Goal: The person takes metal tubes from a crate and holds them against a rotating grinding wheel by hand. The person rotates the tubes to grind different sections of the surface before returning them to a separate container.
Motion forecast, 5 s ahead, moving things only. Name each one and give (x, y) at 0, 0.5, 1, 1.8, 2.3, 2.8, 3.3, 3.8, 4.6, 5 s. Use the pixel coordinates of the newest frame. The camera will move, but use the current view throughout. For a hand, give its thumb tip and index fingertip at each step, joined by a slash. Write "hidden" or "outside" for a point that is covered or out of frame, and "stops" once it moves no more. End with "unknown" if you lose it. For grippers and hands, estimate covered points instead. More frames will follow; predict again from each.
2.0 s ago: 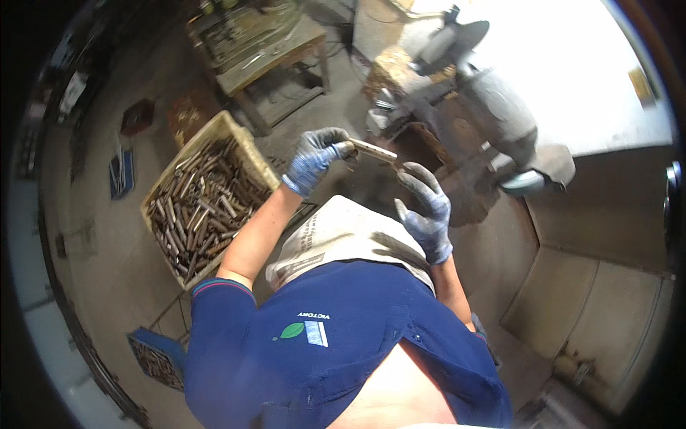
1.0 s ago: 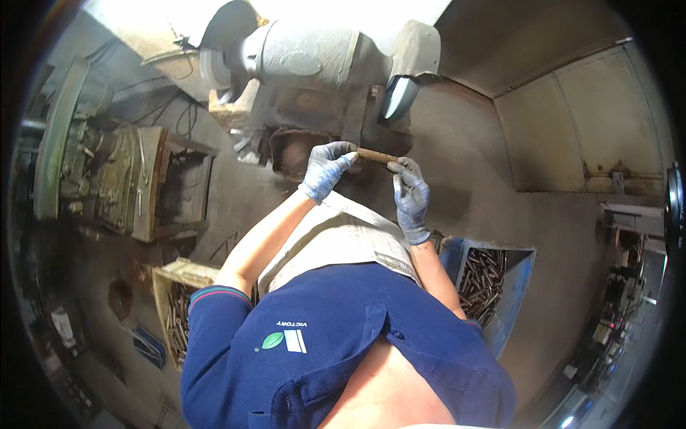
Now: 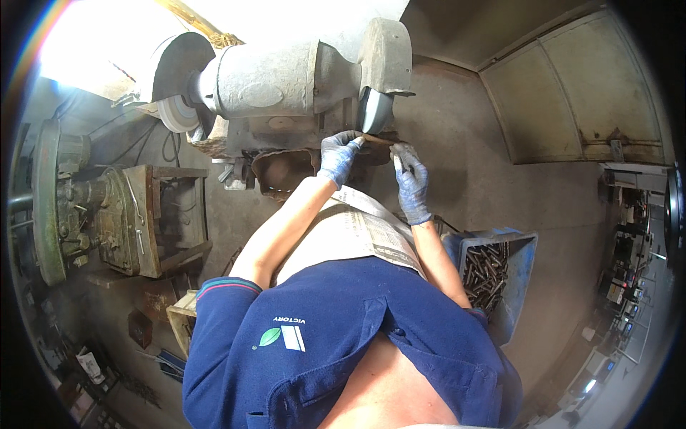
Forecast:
perforated metal tube: (379, 140) (355, 136) (366, 138) (357, 151) (367, 148) (376, 142) (354, 135) (376, 139) (359, 149) (358, 152)
left hand: (362, 139)/(365, 137) (341, 135)/(344, 135) (350, 136)/(353, 137) (331, 146)/(335, 146) (347, 144)/(349, 141) (360, 139)/(363, 139) (338, 133)/(342, 134) (360, 133)/(361, 135) (334, 152)/(338, 148) (332, 158)/(334, 150)
right hand: (393, 159)/(394, 148) (372, 154)/(371, 145) (382, 151)/(380, 148) (372, 189)/(375, 164) (385, 181)/(384, 162) (397, 158)/(394, 149) (374, 150)/(372, 145) (394, 151)/(389, 148) (378, 176)/(377, 159) (373, 186)/(374, 163)

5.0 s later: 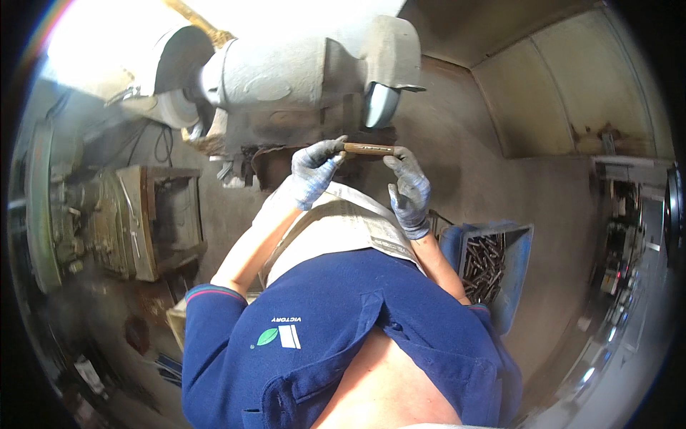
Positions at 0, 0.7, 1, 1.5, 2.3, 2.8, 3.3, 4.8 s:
perforated metal tube: hidden hidden hidden hidden hidden (211, 335) (297, 259) (379, 140)
left hand: (340, 155)/(341, 148) (333, 213)/(331, 212) (331, 240)/(329, 234) (216, 327)/(215, 323) (233, 303)/(229, 301) (211, 343)/(208, 341) (279, 266)/(282, 261) (360, 136)/(363, 136)
right hand: (385, 182)/(385, 159) (475, 241)/(481, 238) (389, 220)/(388, 211) (360, 233)/(355, 228) (329, 254)/(326, 249) (310, 260)/(303, 256) (329, 276)/(319, 262) (398, 157)/(393, 150)

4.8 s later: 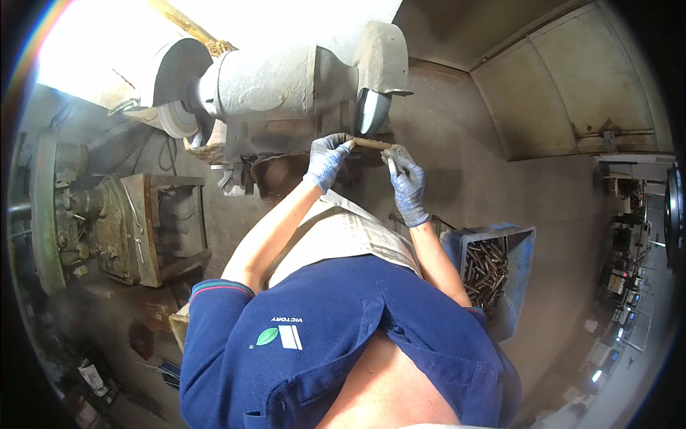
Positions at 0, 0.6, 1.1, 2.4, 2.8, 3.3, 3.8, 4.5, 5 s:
perforated metal tube: (372, 144) (373, 140) (350, 138) (361, 156) (368, 162) (368, 148) (374, 138) (372, 139) (348, 136)
left hand: (352, 140)/(356, 140) (358, 139)/(360, 138) (336, 135)/(338, 135) (337, 163)/(339, 156) (343, 150)/(346, 155) (348, 148)/(348, 146) (357, 137)/(359, 138) (355, 136)/(355, 139) (332, 136)/(333, 136)
right hand: (391, 159)/(386, 153) (391, 151)/(389, 147) (372, 149)/(368, 144) (386, 180)/(382, 165) (383, 197)/(387, 173) (388, 169)/(386, 156) (390, 152)/(389, 146) (389, 149)/(387, 149) (369, 147)/(364, 142)

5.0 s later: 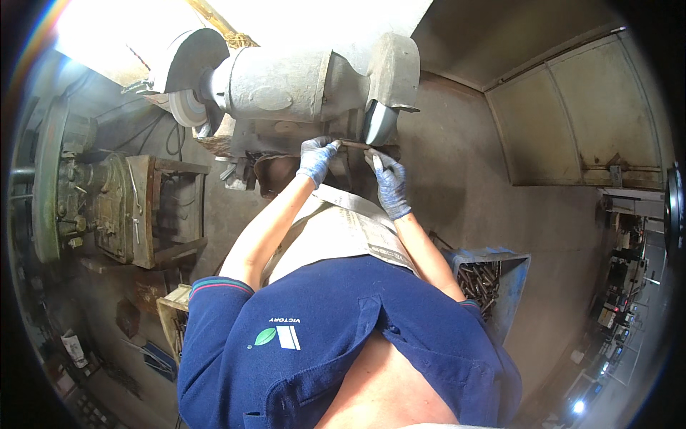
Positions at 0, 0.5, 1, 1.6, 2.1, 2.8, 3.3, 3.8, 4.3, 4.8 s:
perforated metal tube: (355, 145) (371, 168) (455, 247) hidden hidden hidden hidden hidden hidden hidden
perforated metal tube: hidden hidden hidden hidden hidden hidden (187, 305) (226, 273) (320, 246) (338, 221)
left hand: (339, 143)/(340, 143) (347, 170)/(349, 162) (362, 209)/(364, 206) (317, 256)/(319, 256) (201, 315)/(196, 310) (201, 279)/(199, 277) (189, 306)/(187, 304) (207, 274)/(211, 271) (293, 252)/(296, 244) (321, 223)/(321, 217)
right hand: (373, 159)/(370, 153) (377, 201)/(387, 181) (440, 277)/(460, 264) (418, 251)/(420, 241) (354, 245)/(348, 238) (341, 246)/(335, 238) (338, 247)/(334, 242) (271, 303)/(251, 290) (356, 254)/(340, 249) (363, 236)/(358, 225)

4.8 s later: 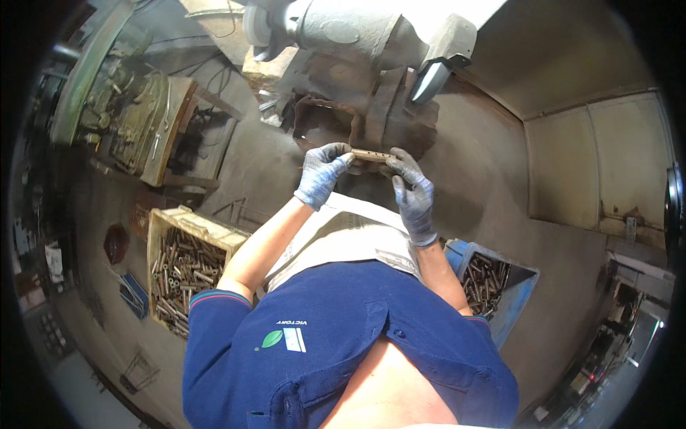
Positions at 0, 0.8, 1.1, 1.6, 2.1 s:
perforated metal tube: (371, 156) (408, 123) (419, 119) (422, 119) (404, 109)
left hand: (352, 155)/(354, 151) (392, 116)/(395, 117) (403, 110)/(405, 111) (409, 111)/(411, 112) (391, 103)/(393, 104)
right hand: (393, 175)/(390, 162) (419, 147)/(418, 138) (430, 140)/(427, 132) (435, 135)/(433, 130) (421, 125)/(416, 121)

